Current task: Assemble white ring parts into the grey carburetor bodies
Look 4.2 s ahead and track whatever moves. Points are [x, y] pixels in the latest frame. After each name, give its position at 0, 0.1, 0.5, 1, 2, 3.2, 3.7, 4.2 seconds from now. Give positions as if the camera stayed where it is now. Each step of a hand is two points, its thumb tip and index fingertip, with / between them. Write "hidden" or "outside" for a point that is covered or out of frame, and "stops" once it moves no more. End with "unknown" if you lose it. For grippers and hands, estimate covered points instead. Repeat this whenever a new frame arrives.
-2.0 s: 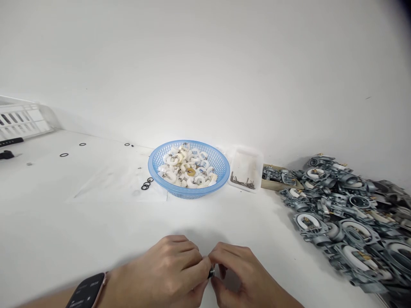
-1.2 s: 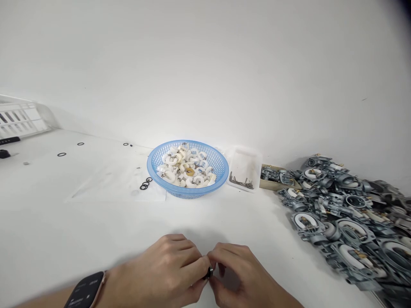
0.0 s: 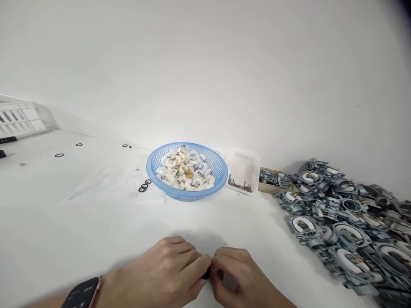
right hand: [216, 271]/[224, 284] [216, 272]/[224, 284] [217, 272]/[222, 287] [216, 271]/[220, 286] [215, 273]/[219, 287] [212, 270]/[218, 287] [215, 272]/[215, 287] [214, 271]/[213, 287]

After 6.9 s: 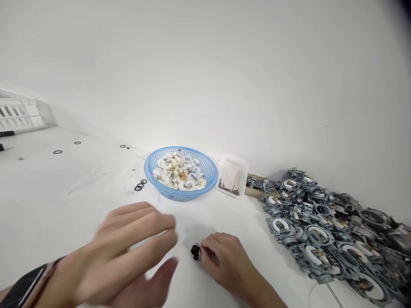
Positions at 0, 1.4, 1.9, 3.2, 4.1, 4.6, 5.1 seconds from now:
small black part with shiny trim: [196, 252] [187, 267] [189, 273] [188, 275] [186, 269] [188, 233] [188, 235]
right hand: [207, 248]/[206, 258] [194, 271]/[202, 278] [203, 277]/[205, 283] [202, 277]/[199, 286] [198, 265]/[197, 278] [208, 241]/[193, 238] [203, 245]/[191, 244]

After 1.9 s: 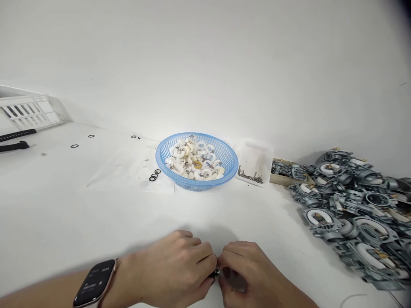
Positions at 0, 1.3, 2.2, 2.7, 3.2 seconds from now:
small black part with shiny trim: [215, 273] [214, 275] [211, 269] [210, 228] [210, 230]
left hand: [209, 276]/[203, 274] [211, 275]/[201, 272] [212, 272]/[198, 263] [198, 242]/[216, 238] [192, 245]/[194, 257]
right hand: [230, 275]/[234, 284] [229, 275]/[227, 284] [223, 262]/[224, 276] [234, 238]/[216, 235] [228, 243]/[216, 242]

